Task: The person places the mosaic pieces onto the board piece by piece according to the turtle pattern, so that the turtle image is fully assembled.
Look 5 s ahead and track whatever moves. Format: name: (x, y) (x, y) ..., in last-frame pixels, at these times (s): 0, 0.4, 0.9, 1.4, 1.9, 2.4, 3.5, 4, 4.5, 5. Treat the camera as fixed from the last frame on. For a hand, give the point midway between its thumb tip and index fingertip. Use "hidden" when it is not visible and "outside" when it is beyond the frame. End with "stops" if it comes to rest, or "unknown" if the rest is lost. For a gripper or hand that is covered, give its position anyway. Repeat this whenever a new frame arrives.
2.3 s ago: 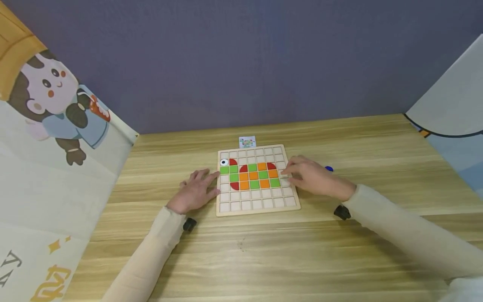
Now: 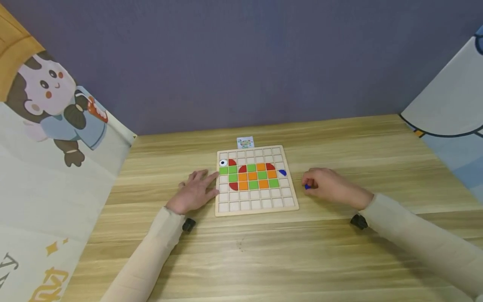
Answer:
blue semicircle mosaic piece: (307, 186) (307, 186) (311, 186) (313, 184) (307, 183) (271, 185) (241, 203) stops
right hand: (308, 192) (309, 189) (313, 188) (315, 187) (309, 186) (273, 189) (243, 206) (290, 197) (328, 195) (327, 197)

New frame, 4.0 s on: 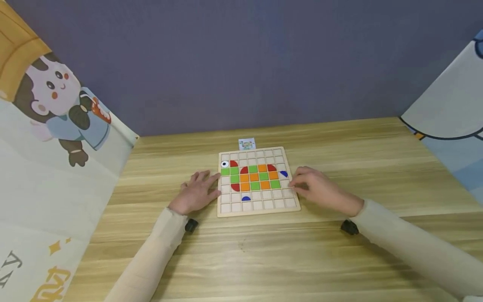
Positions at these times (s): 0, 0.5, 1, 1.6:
right hand: (294, 191) (332, 188) (331, 190) unknown

